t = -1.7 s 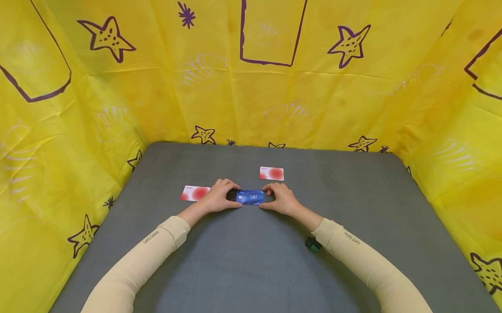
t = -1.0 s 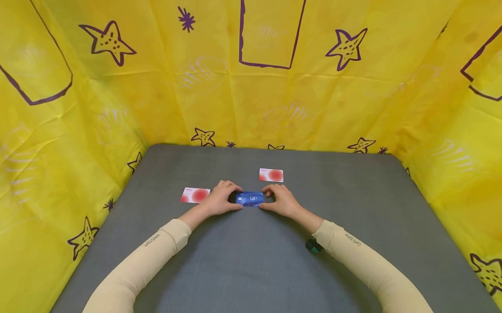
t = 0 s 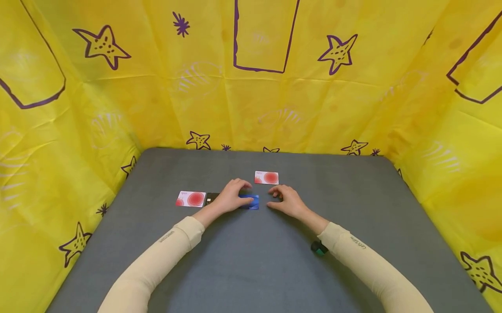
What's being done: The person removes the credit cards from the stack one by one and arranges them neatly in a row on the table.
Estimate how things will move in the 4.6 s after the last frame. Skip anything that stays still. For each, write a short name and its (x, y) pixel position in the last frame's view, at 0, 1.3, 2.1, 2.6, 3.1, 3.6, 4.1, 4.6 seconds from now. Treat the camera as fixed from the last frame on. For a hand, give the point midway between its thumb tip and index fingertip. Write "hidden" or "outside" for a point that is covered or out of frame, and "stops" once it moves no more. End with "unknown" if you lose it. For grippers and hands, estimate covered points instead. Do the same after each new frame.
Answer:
left hand: (249, 195) (251, 182) (254, 179) stops
right hand: (266, 200) (276, 187) (275, 181) stops

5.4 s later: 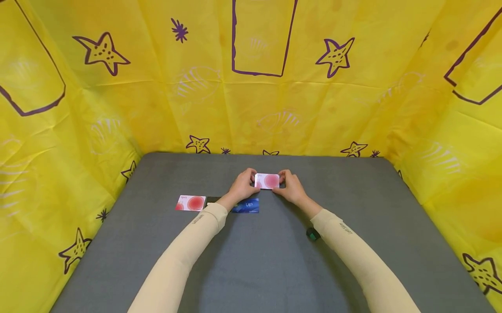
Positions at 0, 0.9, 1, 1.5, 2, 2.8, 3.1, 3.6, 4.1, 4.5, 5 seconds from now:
red and white card: (267, 181) (270, 189) (270, 191) (272, 195) (273, 200) (273, 205) stops
left hand: (255, 182) (257, 191) (257, 192) (259, 196) (260, 203) stops
right hand: (273, 183) (277, 192) (277, 193) (279, 198) (280, 203) (281, 208) stops

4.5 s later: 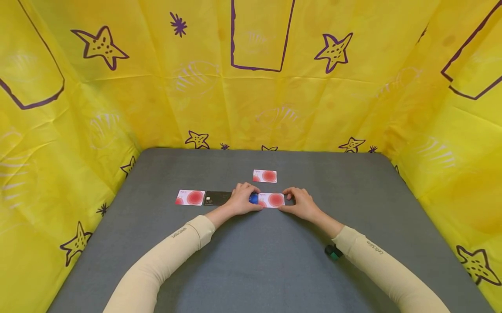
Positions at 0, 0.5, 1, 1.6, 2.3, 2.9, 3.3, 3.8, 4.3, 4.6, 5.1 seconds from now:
left hand: (258, 201) (259, 198) (259, 196) (258, 190) (254, 182) (250, 179) stops
right hand: (279, 203) (278, 202) (274, 198) (271, 191) (271, 184) (272, 181) stops

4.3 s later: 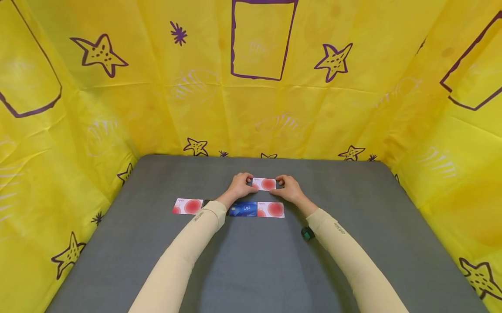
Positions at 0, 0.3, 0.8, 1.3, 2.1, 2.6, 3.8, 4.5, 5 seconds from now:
red and white card: (264, 184) (264, 184) (264, 183) (263, 182) (263, 182) (265, 185) (271, 203) (276, 208) (284, 208)
left hand: (252, 185) (253, 185) (252, 184) (253, 183) (252, 183) (254, 186) (258, 204) (263, 209) (271, 210)
right hand: (271, 186) (271, 186) (271, 185) (270, 185) (270, 185) (273, 188) (279, 205) (284, 211) (293, 211)

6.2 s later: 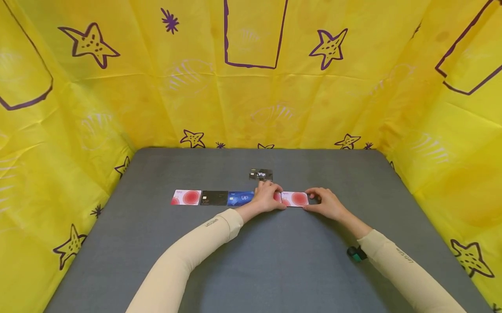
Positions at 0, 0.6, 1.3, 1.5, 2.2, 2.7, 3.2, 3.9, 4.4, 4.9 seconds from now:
left hand: (282, 201) (282, 200) (282, 200) (282, 200) (281, 200) (279, 197) (271, 197) (257, 198) (251, 194) (248, 186)
right hand: (302, 202) (303, 202) (303, 202) (304, 202) (304, 200) (297, 199) (283, 198) (268, 194) (265, 191) (266, 187)

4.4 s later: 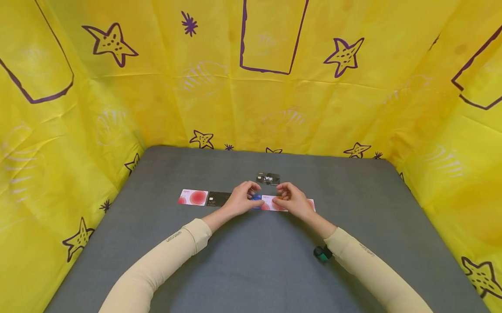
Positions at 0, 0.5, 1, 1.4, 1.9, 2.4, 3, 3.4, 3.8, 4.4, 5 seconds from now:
left hand: (259, 197) (255, 189) (257, 184) (257, 181) (257, 179) (258, 179) (258, 179) (258, 178) (257, 178) (258, 180) (259, 185)
right hand: (273, 195) (274, 191) (275, 186) (276, 183) (275, 181) (275, 181) (275, 181) (275, 180) (275, 180) (276, 182) (278, 187)

